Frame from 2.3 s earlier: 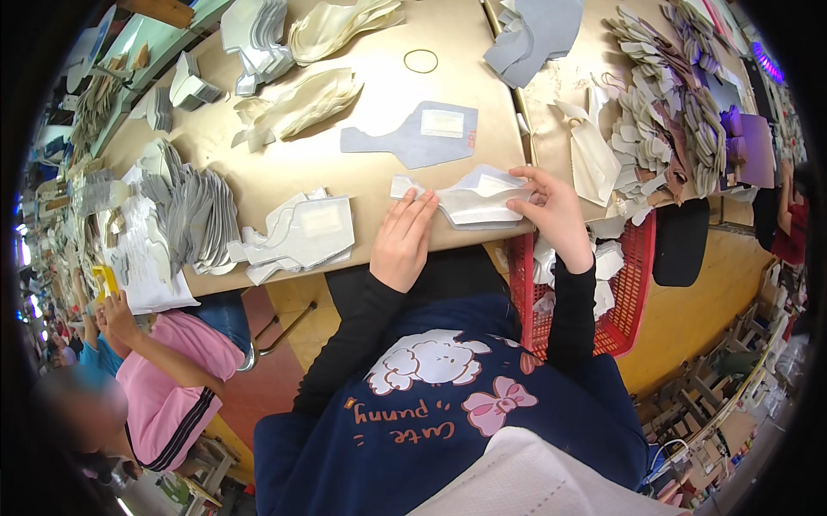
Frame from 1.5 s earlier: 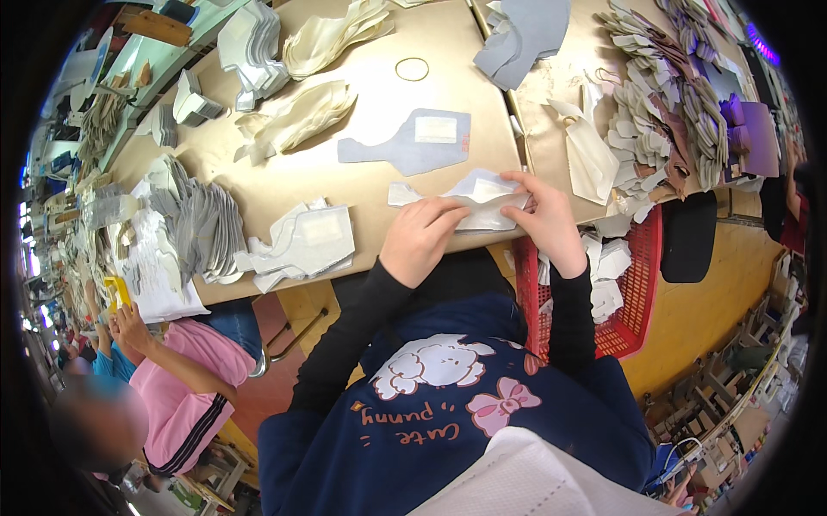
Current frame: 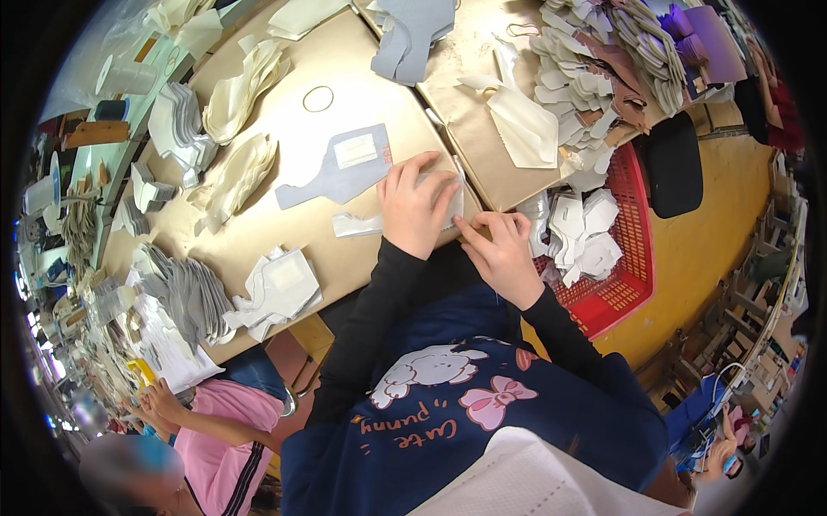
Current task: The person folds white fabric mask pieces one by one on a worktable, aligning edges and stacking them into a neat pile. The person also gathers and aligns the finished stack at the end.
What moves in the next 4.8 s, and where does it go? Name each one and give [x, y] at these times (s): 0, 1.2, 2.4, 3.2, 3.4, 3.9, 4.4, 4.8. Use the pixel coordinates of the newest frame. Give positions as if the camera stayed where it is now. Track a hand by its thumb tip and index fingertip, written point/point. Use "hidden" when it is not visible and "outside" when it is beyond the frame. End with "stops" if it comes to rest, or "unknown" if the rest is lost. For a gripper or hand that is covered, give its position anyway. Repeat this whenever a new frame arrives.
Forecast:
white fabric lining piece (first): [420, 210] [418, 213] [270, 294] hidden hidden hidden hidden hidden
grey fabric piece with white patch (first): [420, 203] [420, 203] [273, 292] hidden hidden hidden hidden hidden
grey fabric piece with white patch (second): [342, 169] [342, 169] [337, 172] [341, 217] stops
white fabric lining piece (second): hidden hidden hidden hidden [246, 164] [249, 169] [172, 293] [375, 262]
left hand: [452, 187]/[448, 176] [457, 245]/[402, 189] [299, 314]/[287, 305] [258, 154]/[259, 158] [247, 166]/[253, 167] [245, 172]/[251, 172] [165, 320]/[163, 312] [385, 299]/[380, 288]
right hand: [469, 246]/[458, 220] [462, 205]/[454, 175] [379, 184]/[354, 163] [304, 200]/[280, 179] [269, 185]/[250, 157] [270, 194]/[252, 167] [268, 187]/[258, 165] [342, 233]/[315, 221]

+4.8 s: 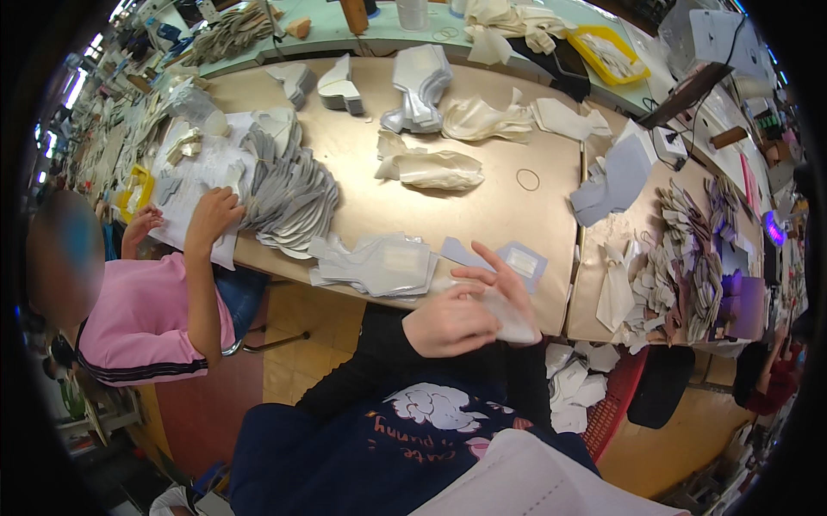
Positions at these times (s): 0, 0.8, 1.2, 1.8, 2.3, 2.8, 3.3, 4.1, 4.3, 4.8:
grey fabric piece with white patch (second): [504, 263] [504, 263] [516, 289] stops
white fabric lining piece (second): [498, 310] [488, 327] [557, 318] [508, 302] [503, 293] [502, 294] [503, 292] [513, 300] stops
left hand: [481, 338]/[488, 328] [487, 315]/[496, 300] [497, 323]/[505, 294] [463, 313]/[469, 292] [463, 317]/[466, 293] [460, 313]/[465, 284] [466, 302]/[468, 273] [462, 289]/[464, 274] [465, 287]/[471, 276] [463, 301]/[488, 294]
right hand: [496, 274]/[469, 249] [503, 335]/[501, 328] [555, 313]/[551, 312] [488, 297]/[488, 288] [480, 286]/[479, 279] [479, 286]/[480, 278] [479, 289]/[479, 279] [548, 299]/[548, 282] [544, 306]/[545, 283] [544, 300]/[543, 275]

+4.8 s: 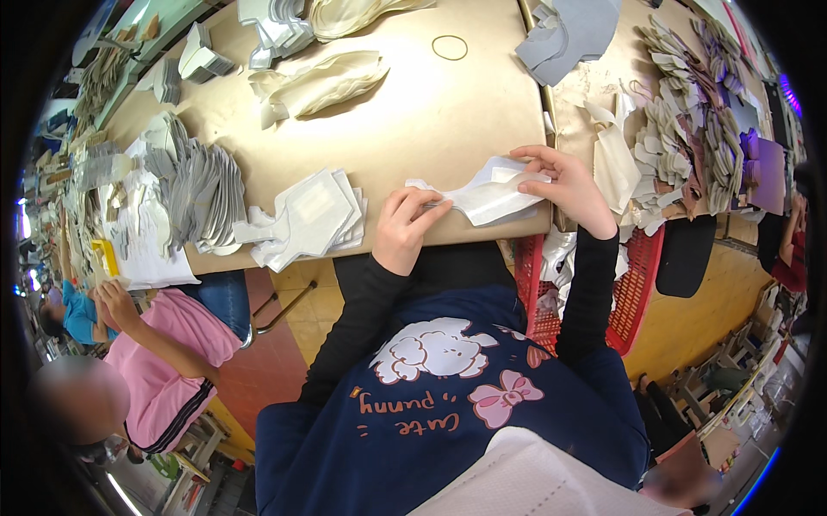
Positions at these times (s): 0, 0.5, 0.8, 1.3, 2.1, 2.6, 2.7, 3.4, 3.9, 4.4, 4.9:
left hand: [422, 216]/[447, 200] [423, 231]/[448, 205] [422, 234]/[442, 203] [461, 223]/[477, 206] [503, 205]/[520, 182] [519, 174]/[518, 170] [519, 175]/[518, 170] [502, 220]/[512, 183] [498, 224]/[509, 189] [484, 239]/[504, 208] [484, 238]/[506, 208]
right hand: [521, 187]/[512, 156] [522, 194]/[512, 151] [528, 197]/[519, 152] [524, 194]/[522, 148] [523, 230]/[526, 213] [524, 231]/[526, 216] [524, 231]/[525, 216] [521, 232]/[521, 205] [523, 198]/[515, 170] [529, 160]/[516, 129] [505, 159]/[494, 126]

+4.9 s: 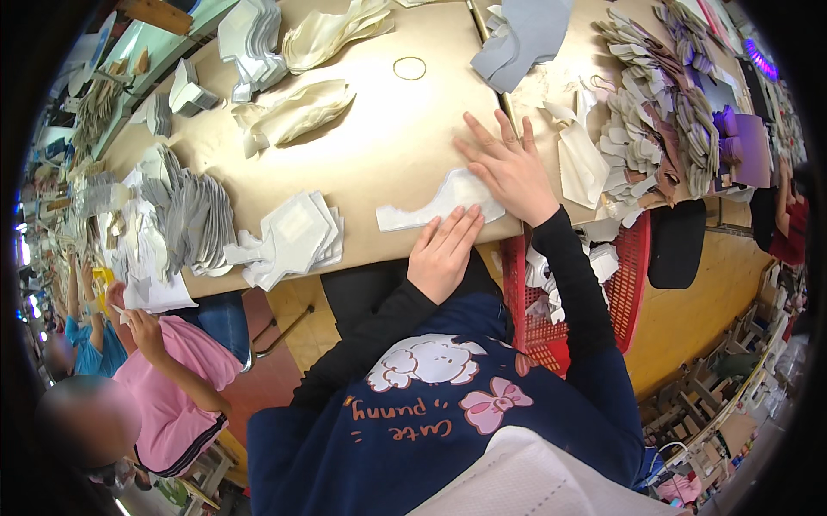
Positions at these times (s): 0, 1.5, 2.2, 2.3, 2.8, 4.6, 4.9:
grey fabric piece with white patch (second): [452, 201] [452, 201] [452, 201] [456, 201] [330, 215] hidden hidden
white fabric lining piece (second): [452, 203] [452, 203] [452, 203] [456, 202] [329, 216] hidden hidden
small stack of lined grey fabric pieces: [291, 239] [291, 239] [291, 239] [291, 239] [291, 239] [395, 185] [399, 177]
left hand: [461, 248]/[479, 216] [457, 249]/[478, 216] [468, 246]/[484, 212] [467, 251]/[473, 220] [304, 281]/[306, 271] [413, 201]/[420, 138] [399, 193]/[395, 139]
right hand: [473, 169]/[460, 139] [494, 171]/[496, 166] [493, 166]/[495, 153] [494, 179]/[495, 157] [368, 196]/[355, 164] [446, 182]/[457, 125] [425, 160]/[424, 129]

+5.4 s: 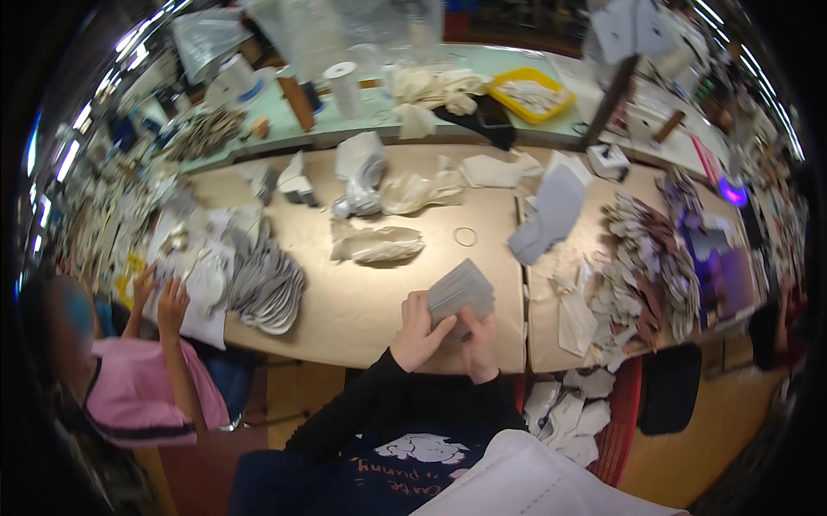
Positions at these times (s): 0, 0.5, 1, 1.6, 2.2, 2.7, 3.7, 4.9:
small stack of lined grey fabric pieces: [457, 297] [472, 310] [469, 313] [469, 314] [469, 315] [478, 313] [431, 357] [401, 325]
thick stack of lined grey fabric pieces: [359, 173] [359, 173] [364, 172] [371, 172] [383, 169] [318, 132] [382, 358] [397, 302]
left hand: [450, 320]/[433, 284] [352, 150]/[336, 165] [371, 161]/[364, 169] [379, 161]/[371, 165] [390, 165]/[357, 153] [316, 124]/[313, 127] [357, 348]/[395, 329] [406, 350]/[405, 277]
right hand: [463, 309]/[466, 290] [479, 303]/[485, 289] [478, 306]/[484, 294] [477, 307]/[484, 295] [476, 308]/[485, 295] [499, 307]/[495, 290] [430, 331]/[419, 309] [432, 311]/[444, 275]

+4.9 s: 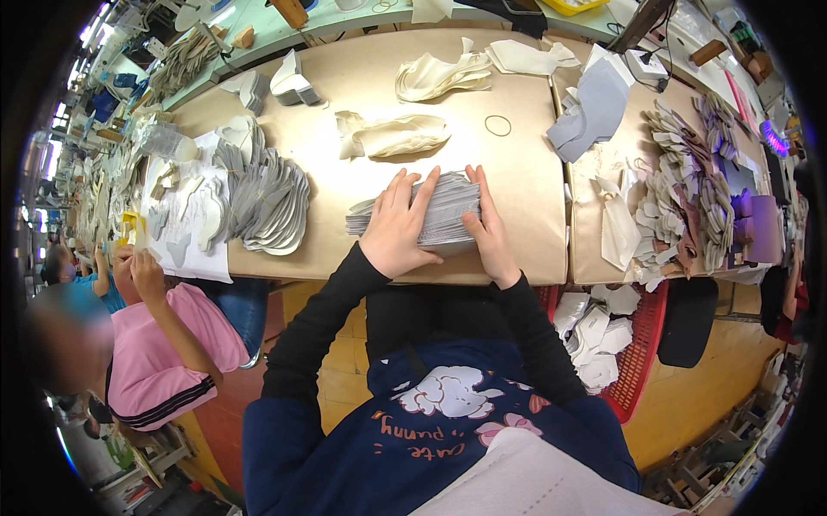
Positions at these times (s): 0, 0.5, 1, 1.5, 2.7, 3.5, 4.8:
small stack of lined grey fabric pieces: [429, 227] [429, 227] [406, 216] [420, 254] [458, 233] [434, 231] [434, 231]
thick stack of lined grey fabric pieces: [426, 200] [424, 200] [374, 216] [369, 263] [433, 232] [411, 227] [357, 259]
rubber band: [498, 125] [498, 125] [500, 127] [493, 188] [538, 250] [550, 273] hidden
left hand: [434, 257]/[431, 170] [427, 244]/[419, 177] [355, 220]/[378, 187] [335, 253]/[377, 229] [437, 230]/[430, 215] [437, 262]/[371, 201] [368, 308]/[369, 256]
right hand: [465, 209]/[476, 168] [496, 144]/[498, 134] [493, 137]/[499, 135] [498, 180]/[495, 174] [556, 243]/[562, 234] [566, 248]/[569, 226] [369, 300]/[399, 213]

